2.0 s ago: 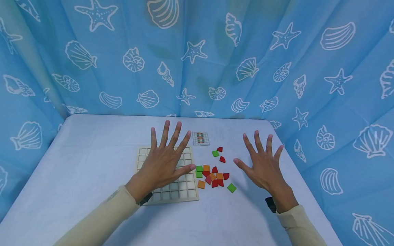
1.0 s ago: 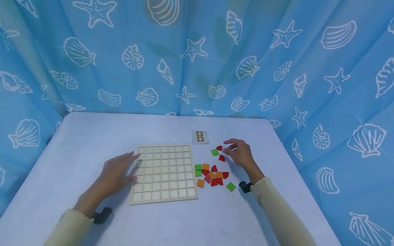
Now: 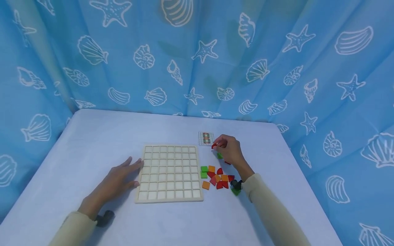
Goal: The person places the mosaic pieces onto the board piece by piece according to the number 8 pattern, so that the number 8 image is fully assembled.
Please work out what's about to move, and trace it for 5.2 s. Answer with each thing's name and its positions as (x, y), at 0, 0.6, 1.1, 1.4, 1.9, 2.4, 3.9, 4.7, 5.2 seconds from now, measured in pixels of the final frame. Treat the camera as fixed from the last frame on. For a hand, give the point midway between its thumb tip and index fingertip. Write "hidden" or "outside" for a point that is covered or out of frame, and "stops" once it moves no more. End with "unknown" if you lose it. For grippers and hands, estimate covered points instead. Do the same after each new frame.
red quarter-circle tile: (214, 146) (174, 153) (163, 156) stops
orange square tile: (212, 169) (212, 169) (212, 169) (212, 169) (212, 169) (212, 169) (194, 158) (171, 155) (170, 155)
right hand: (216, 144) (179, 150) (168, 152) (168, 155) (178, 152) (205, 152) (198, 156) (176, 153) (175, 153)

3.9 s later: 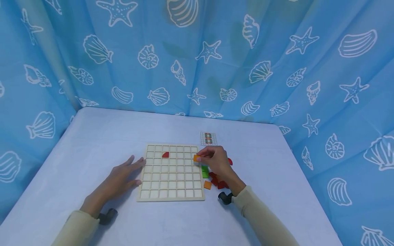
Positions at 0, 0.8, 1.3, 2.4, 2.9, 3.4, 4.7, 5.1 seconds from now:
orange square tile: (196, 158) (173, 155) stops
red quarter-circle tile: (230, 161) (230, 161) (230, 161) (230, 161) (230, 161) (229, 160) (184, 154) (180, 154)
right hand: (200, 155) (178, 152) (177, 153) (200, 152) (223, 157) (231, 159) (188, 153) (184, 153)

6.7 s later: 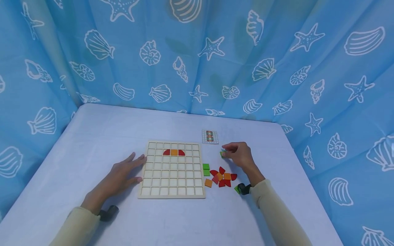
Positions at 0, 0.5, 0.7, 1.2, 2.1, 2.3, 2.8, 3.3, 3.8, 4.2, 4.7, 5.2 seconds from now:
green square tile: (222, 154) (221, 155) (214, 154) (190, 153) (166, 159) stops
green square tile: (206, 166) (206, 166) (206, 166) (206, 166) (206, 166) (206, 166) (206, 166) (206, 166) (206, 166) (206, 167) (203, 163) (183, 159)
right hand: (224, 150) (222, 153) (216, 151) (193, 151) (171, 156) (170, 156) (173, 155) (196, 151) (207, 160) (207, 164) (203, 160) (187, 155)

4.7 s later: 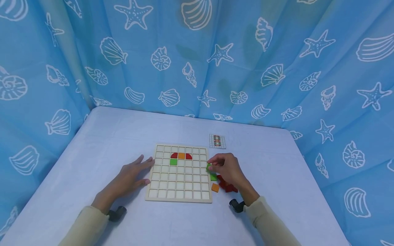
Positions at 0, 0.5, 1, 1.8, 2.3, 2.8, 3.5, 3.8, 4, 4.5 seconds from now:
green square tile: (210, 167) (191, 163) stops
red quarter-circle tile: hidden hidden hidden hidden hidden (229, 174) (203, 167) (189, 166) (182, 167) (173, 168)
right hand: (210, 164) (194, 159) (191, 161) (213, 161) (227, 168) (230, 173) (206, 165) (193, 164) (186, 165) (177, 166)

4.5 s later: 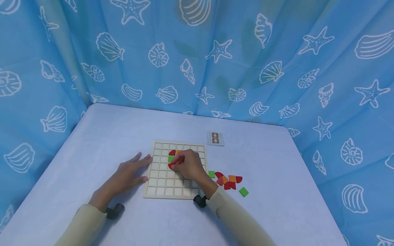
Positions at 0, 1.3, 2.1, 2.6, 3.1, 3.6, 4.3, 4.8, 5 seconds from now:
orange square tile: (225, 179) hidden hidden (225, 177) (225, 174) (212, 167) (183, 167) (178, 167) (178, 167)
right hand: (175, 164) (207, 161) (226, 171) (227, 174) (227, 172) (215, 165) (187, 164) (183, 164) (183, 164)

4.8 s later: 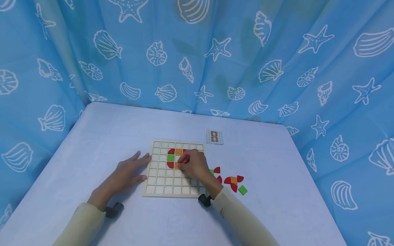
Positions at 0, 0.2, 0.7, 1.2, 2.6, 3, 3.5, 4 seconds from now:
red quarter-circle tile: (217, 170) (217, 170) (217, 170) (217, 170) (195, 165) (188, 165) stops
right hand: (182, 162) (182, 163) (198, 162) (218, 166) (196, 162) (190, 162) (187, 163) (191, 161)

